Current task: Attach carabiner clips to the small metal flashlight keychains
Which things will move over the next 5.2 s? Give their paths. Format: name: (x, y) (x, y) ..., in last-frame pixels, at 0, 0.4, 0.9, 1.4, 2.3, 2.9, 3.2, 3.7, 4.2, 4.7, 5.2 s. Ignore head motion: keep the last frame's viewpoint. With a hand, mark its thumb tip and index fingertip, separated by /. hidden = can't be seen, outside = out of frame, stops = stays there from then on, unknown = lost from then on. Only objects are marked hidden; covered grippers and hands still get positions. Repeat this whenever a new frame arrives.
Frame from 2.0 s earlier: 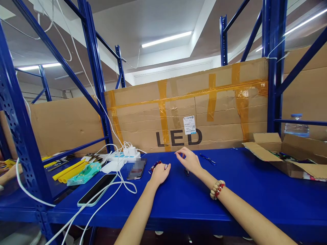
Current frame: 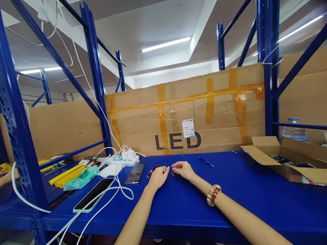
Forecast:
small purple metal flashlight keychain: (173, 175) (175, 172) (176, 171) (173, 169) (174, 169) (174, 167) (174, 168) (173, 173) (176, 174) (177, 173) (175, 170)
left hand: (169, 167)/(166, 176) (169, 167)/(167, 177) (168, 165)/(168, 174) (171, 167)/(168, 174) (170, 165)/(165, 171) (170, 166)/(166, 170) (172, 169)/(170, 170) (172, 170)/(171, 170) (173, 171)/(172, 176) (174, 171)/(175, 174) (173, 169)/(175, 167)
right hand: (173, 169)/(171, 167) (172, 175)/(170, 172) (173, 174)/(172, 173) (173, 164)/(173, 165) (174, 165)/(175, 167) (171, 161)/(171, 163) (170, 162)/(169, 164) (171, 166)/(170, 168) (173, 168)/(175, 170) (173, 168)/(173, 170) (172, 166)/(172, 167)

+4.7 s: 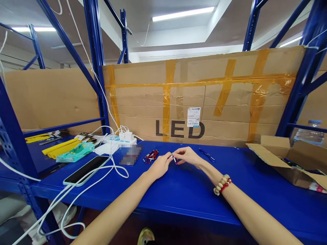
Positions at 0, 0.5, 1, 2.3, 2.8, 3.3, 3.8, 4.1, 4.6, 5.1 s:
small purple metal flashlight keychain: (175, 161) (173, 158) (168, 155) (173, 164) (171, 160) (169, 153) (171, 154) (178, 158) (176, 158) (175, 153)
small blue metal flashlight keychain: hidden hidden hidden hidden (167, 159) (164, 156) (163, 156) (162, 155) (162, 153) (161, 153)
left hand: (172, 158)/(172, 161) (171, 156)/(174, 155) (167, 154)/(169, 154) (172, 160)/(173, 164) (169, 159)/(170, 160) (166, 157)/(170, 153) (168, 155)/(169, 155) (167, 153)/(168, 153) (165, 149)/(165, 155) (168, 149)/(164, 155)
right hand: (171, 155)/(171, 157) (170, 152)/(170, 154) (170, 153)/(169, 151) (172, 158)/(175, 159) (171, 156)/(173, 158) (169, 153)/(171, 152) (173, 149)/(171, 148) (178, 150)/(175, 148) (179, 158)/(179, 157) (174, 153)/(176, 153)

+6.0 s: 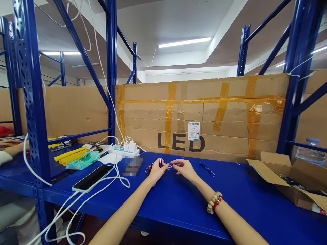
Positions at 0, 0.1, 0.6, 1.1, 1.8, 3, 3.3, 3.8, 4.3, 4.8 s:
small blue metal flashlight keychain: (160, 163) (160, 163) (160, 163) (160, 164) (161, 165) (162, 171) (163, 172) (161, 171) stops
right hand: (172, 165)/(170, 163) (172, 164)/(171, 162) (167, 166)/(168, 166) (171, 167)/(172, 167) (171, 170)/(174, 170) (169, 165)/(168, 167) (170, 164)/(168, 165) (169, 163)/(167, 165) (169, 163)/(168, 162) (169, 165)/(169, 165)

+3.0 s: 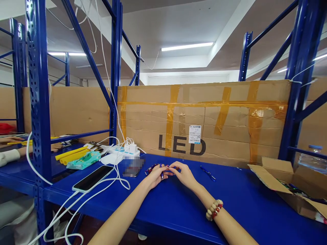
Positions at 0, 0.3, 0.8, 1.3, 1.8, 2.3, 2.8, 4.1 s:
small blue metal flashlight keychain: (162, 174) (163, 174) (162, 173) (162, 173) (161, 172) (160, 172) (159, 171) (157, 166)

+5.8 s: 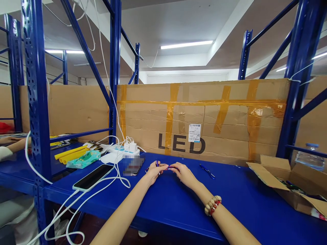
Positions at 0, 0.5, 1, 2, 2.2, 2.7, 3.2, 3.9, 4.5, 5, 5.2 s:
small purple metal flashlight keychain: (170, 167) (168, 169) (168, 169) (169, 171) (169, 170) (170, 167) (171, 164) (179, 170) stops
small blue metal flashlight keychain: (157, 165) (158, 164) (159, 165) (162, 166) (162, 165) (160, 164) (159, 164) (160, 165) (161, 163) (167, 165) (167, 167)
left hand: (170, 165)/(160, 164) (170, 165)/(160, 164) (168, 165)/(162, 165) (169, 165)/(165, 166) (170, 165)/(165, 166) (171, 165)/(164, 164) (171, 166)/(162, 164) (173, 168)/(162, 164) (172, 163)/(164, 162) (171, 165)/(173, 166) (172, 168)/(171, 171)
right hand: (172, 168)/(168, 167) (170, 171)/(167, 172) (169, 169)/(167, 171) (168, 173)/(167, 179) (168, 173)/(167, 178) (171, 169)/(171, 175) (172, 165)/(170, 170) (177, 169)/(175, 168) (173, 162)/(172, 164) (174, 160)/(173, 160) (171, 164)/(170, 165)

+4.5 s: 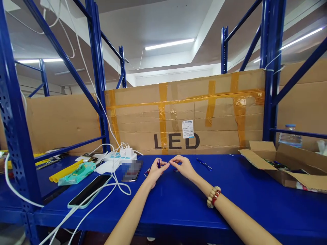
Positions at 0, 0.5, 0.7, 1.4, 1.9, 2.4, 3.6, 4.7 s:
small blue metal flashlight keychain: (159, 164) (165, 165) (166, 167) (168, 167) (170, 172) (169, 169) (169, 172) (172, 168)
left hand: (169, 163)/(162, 163) (169, 165)/(171, 165) (170, 168)/(170, 171) (170, 169)/(170, 172) (171, 173)/(172, 177) (170, 171)/(174, 170) (171, 173)/(171, 174) (173, 170)/(174, 173)
right hand: (171, 161)/(170, 163) (171, 159)/(170, 160) (169, 164)/(169, 165) (170, 166)/(170, 169) (171, 173)/(174, 174) (170, 169)/(172, 171) (170, 170)/(173, 173) (174, 168)/(174, 167)

